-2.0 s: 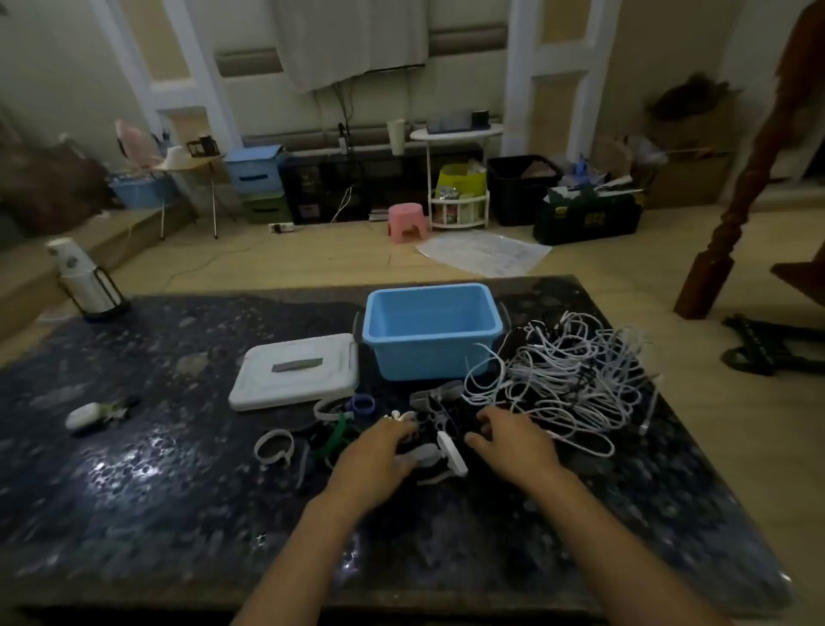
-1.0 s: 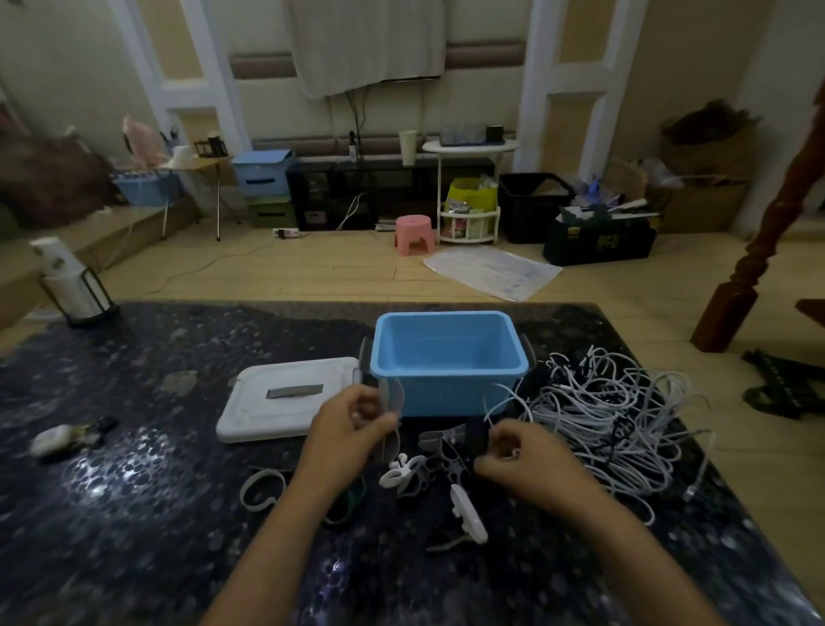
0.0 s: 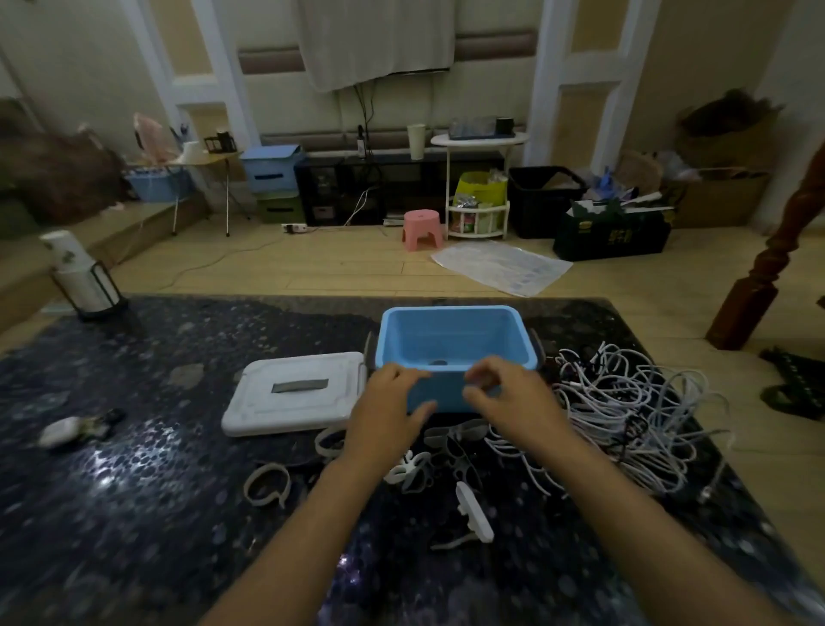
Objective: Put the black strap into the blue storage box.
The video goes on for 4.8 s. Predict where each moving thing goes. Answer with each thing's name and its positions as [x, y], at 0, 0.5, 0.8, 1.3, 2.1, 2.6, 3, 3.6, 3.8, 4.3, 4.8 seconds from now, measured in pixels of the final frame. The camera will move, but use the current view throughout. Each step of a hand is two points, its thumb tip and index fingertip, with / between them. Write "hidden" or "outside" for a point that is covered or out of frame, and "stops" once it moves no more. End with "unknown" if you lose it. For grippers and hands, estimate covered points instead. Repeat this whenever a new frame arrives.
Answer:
gray cable clip: [419, 478] [425, 474] [425, 468] [418, 335] hidden hidden hidden hidden hidden hidden hidden
white cable clip: [474, 511] [467, 501] [466, 458] [484, 311] [491, 363] stops
white cable clip: [406, 467] [406, 467] [406, 467] [406, 467] [412, 477] [400, 467] [419, 352] hidden hidden hidden hidden
gray cable clip: [456, 456] [456, 456] [456, 456] [456, 456] [456, 456] [473, 446] [486, 347] hidden hidden hidden hidden
black strap with pale tip: [451, 541] [451, 541] [451, 541] [451, 541] [451, 541] [451, 541] [451, 541] [451, 541] [477, 534] [436, 489] [426, 315]
gray cable clip: hidden hidden hidden [489, 515] [489, 515] [489, 515] [489, 515] [489, 515] [489, 515] [474, 496] [489, 297]
left hand: [434, 403]/[427, 373] [422, 490]/[420, 458] [411, 477]/[414, 465] [410, 341]/[410, 326] [412, 480]/[411, 447] [401, 475]/[404, 464] [420, 359]/[409, 328] [485, 510]/[457, 487] [479, 556]/[456, 510] [438, 494]/[433, 475] [430, 321]/[427, 299]
right hand: [465, 389]/[466, 381] [456, 511]/[470, 490] [465, 461]/[470, 451] [480, 310]/[486, 304] [452, 471]/[455, 429] [469, 463]/[465, 449] [500, 346]/[496, 331] [477, 396]/[471, 386] [462, 449]/[462, 430] [465, 493]/[468, 467] [486, 284]/[490, 277]

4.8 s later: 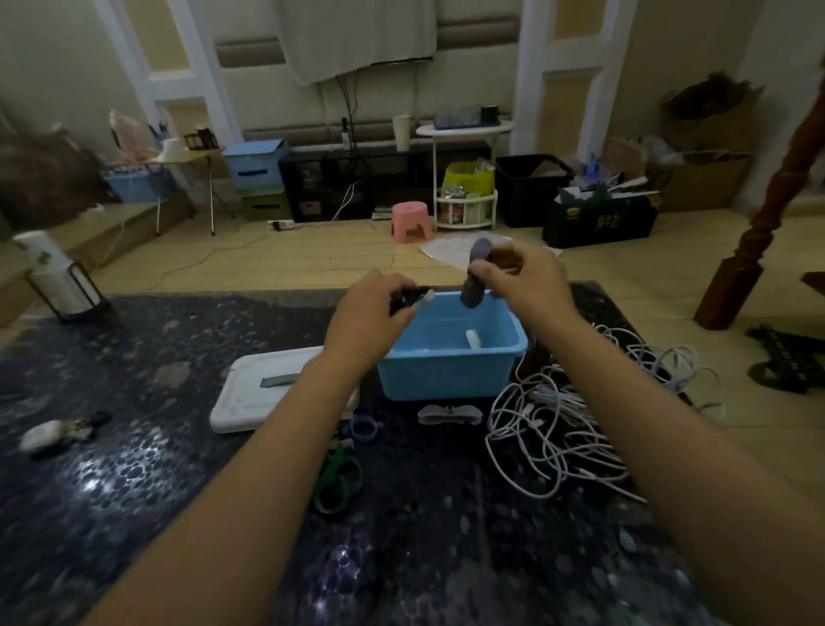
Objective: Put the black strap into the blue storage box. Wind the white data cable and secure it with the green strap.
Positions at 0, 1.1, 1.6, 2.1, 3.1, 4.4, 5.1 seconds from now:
gray cable clip: [476, 272] [460, 338] hidden hidden hidden hidden hidden
translucent gray cable clip: [450, 414] [448, 433] [424, 331] hidden hidden hidden hidden
black cable clip: hidden [489, 433] [479, 306] [463, 342] stops
white data cable: hidden [522, 481] [522, 481] [522, 481] [447, 449] [446, 456] [453, 501]
left hand: [418, 304]/[415, 282] [425, 434]/[429, 425] [406, 356]/[404, 339] [409, 364]/[414, 350] [449, 457]/[447, 407] [375, 482]/[390, 442] [371, 387]/[388, 388]
right hand: [473, 263]/[477, 257] [479, 447]/[484, 417] [474, 310]/[488, 293] [494, 377]/[493, 365] [470, 458]/[452, 467] [520, 460]/[507, 458] [525, 370]/[509, 366]

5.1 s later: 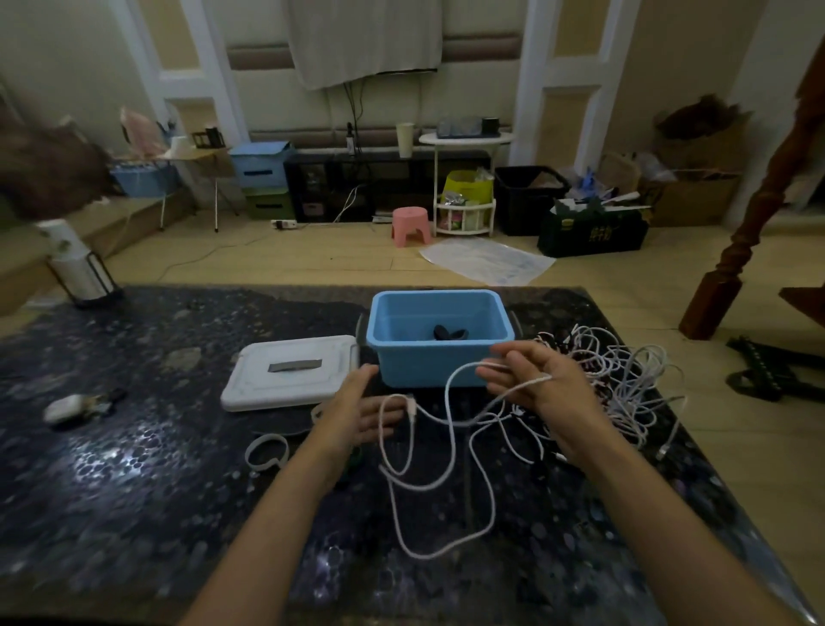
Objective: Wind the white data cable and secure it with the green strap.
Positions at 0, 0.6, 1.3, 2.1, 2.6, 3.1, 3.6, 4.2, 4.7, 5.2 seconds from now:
white data cable: [441, 465] [429, 468] [425, 454] [414, 440] [418, 436] [423, 423] [443, 402] [424, 407] [413, 409] [411, 432]
left hand: [373, 367]/[387, 369] [387, 393]/[393, 382] [397, 387]/[403, 388] [400, 369]/[413, 379] [384, 351]/[388, 370] [388, 360]/[416, 384] [423, 392]/[421, 433] [390, 362]/[389, 400] [404, 367]/[425, 415] [365, 345]/[389, 387]
right hand: [507, 354]/[493, 351] [534, 431]/[493, 382] [426, 402]/[425, 379] [415, 425]/[420, 411] [434, 435]/[442, 441] [458, 408]/[457, 405] [461, 396]/[465, 403] [457, 373]/[443, 399] [405, 421]/[415, 441] [415, 441]/[429, 453]

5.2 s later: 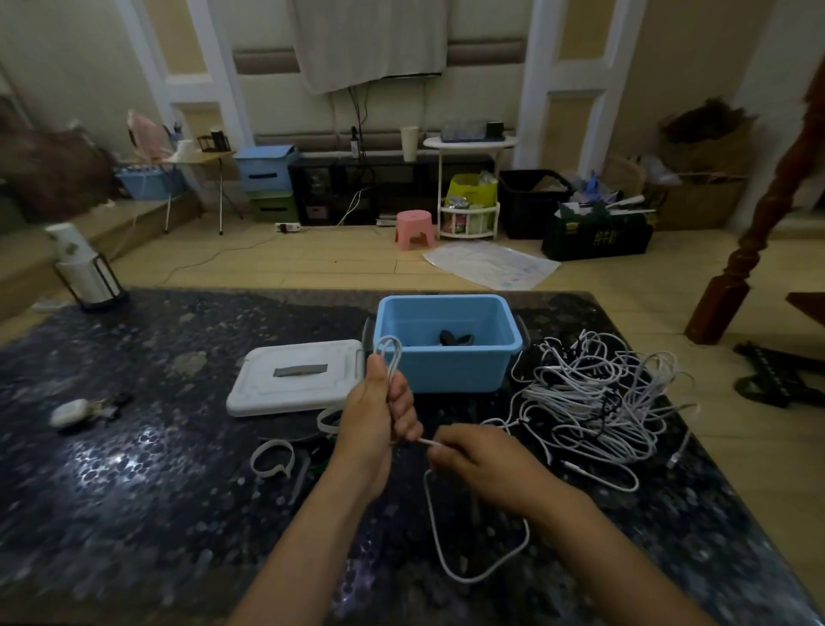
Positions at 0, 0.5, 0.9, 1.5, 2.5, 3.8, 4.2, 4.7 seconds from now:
white data cable: [423, 440] [420, 432] [441, 411] [434, 410] [427, 408] [368, 390] [408, 399] [412, 393]
left hand: [376, 351]/[400, 394] [371, 351]/[411, 393] [424, 381]/[437, 439] [412, 381]/[421, 445] [442, 375]/[461, 403] [352, 345]/[381, 380] [413, 383]/[421, 422] [415, 380]/[414, 438]
right hand: [426, 449]/[439, 461] [463, 423]/[473, 430] [453, 406]/[463, 418] [453, 412]/[456, 417] [440, 394]/[430, 399] [422, 462]/[442, 478] [449, 399]/[457, 425] [466, 404]/[470, 425]

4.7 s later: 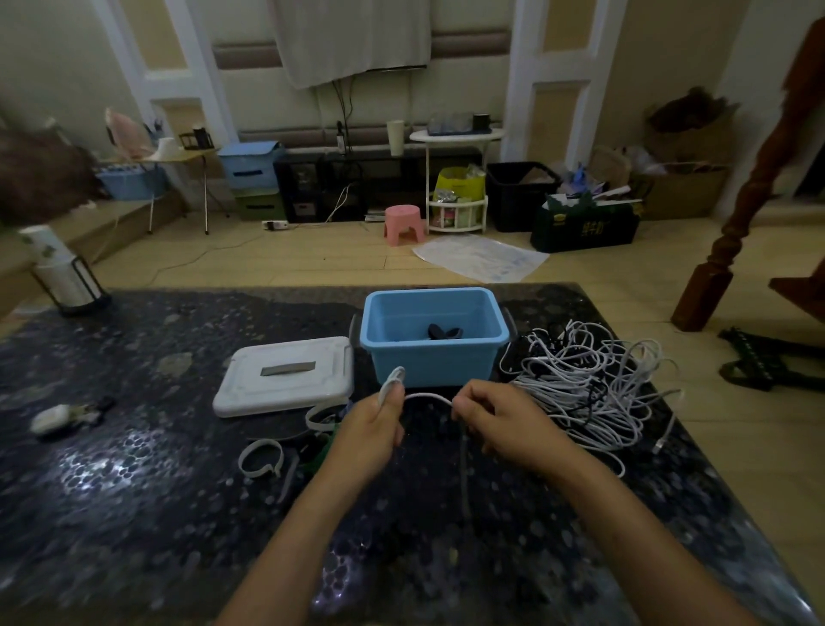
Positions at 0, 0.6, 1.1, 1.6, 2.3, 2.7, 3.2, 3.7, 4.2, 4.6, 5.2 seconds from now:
white data cable: [397, 388] [406, 390] [373, 394] [371, 395] [417, 404] [390, 386] [394, 386] [362, 377] [368, 372] [386, 387] [356, 369]
left hand: [400, 375]/[401, 432] [431, 370]/[437, 430] [356, 357]/[393, 397] [360, 353]/[383, 393] [428, 399]/[425, 451] [403, 374]/[397, 415] [398, 358]/[405, 417] [363, 352]/[367, 402] [367, 353]/[378, 408] [379, 350]/[405, 408] [362, 348]/[393, 393]
right hand: [452, 398]/[457, 418] [423, 393]/[423, 410] [395, 454]/[398, 466] [414, 447]/[427, 459] [433, 423]/[474, 424] [457, 380]/[456, 394] [436, 382]/[438, 395] [462, 359]/[460, 363] [418, 365]/[415, 383] [402, 392]/[411, 419] [401, 416]/[410, 417]

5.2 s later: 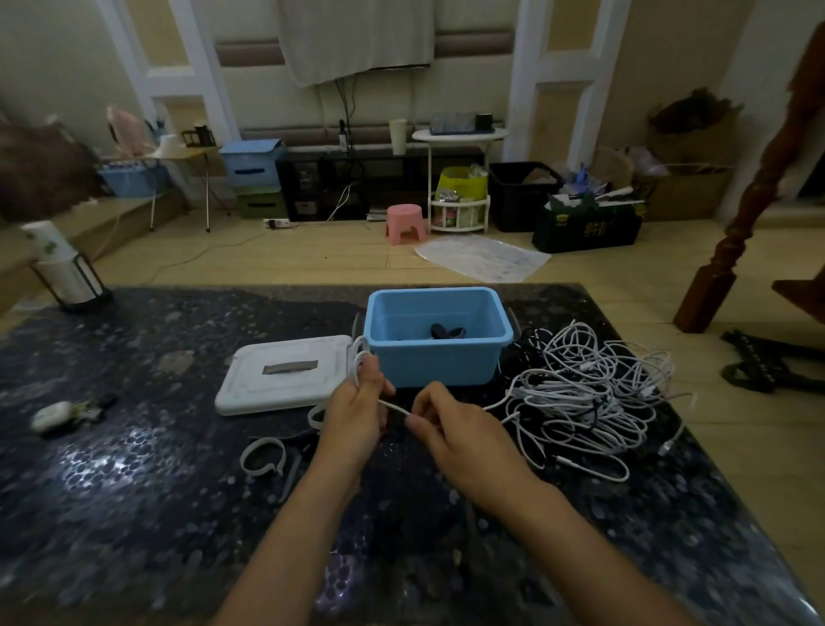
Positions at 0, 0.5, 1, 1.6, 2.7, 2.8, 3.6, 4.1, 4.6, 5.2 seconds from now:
white data cable: [361, 368] [355, 370] [374, 385] [360, 370] [346, 367] [349, 369] [407, 395] [387, 386] [367, 377] [386, 380]
left hand: [368, 347]/[398, 393] [360, 350]/[377, 391] [373, 353]/[403, 396] [370, 353]/[369, 400] [341, 341]/[376, 375] [342, 343]/[378, 373] [416, 375]/[423, 449] [399, 367]/[401, 414] [367, 348]/[385, 402] [404, 359]/[419, 414]
right hand: [406, 416]/[415, 417] [401, 453]/[420, 470] [444, 405]/[462, 401] [461, 386]/[465, 399] [393, 438]/[397, 446] [388, 444]/[402, 460] [442, 388]/[449, 400] [473, 379]/[474, 401] [421, 379]/[410, 398] [407, 399]/[409, 406]

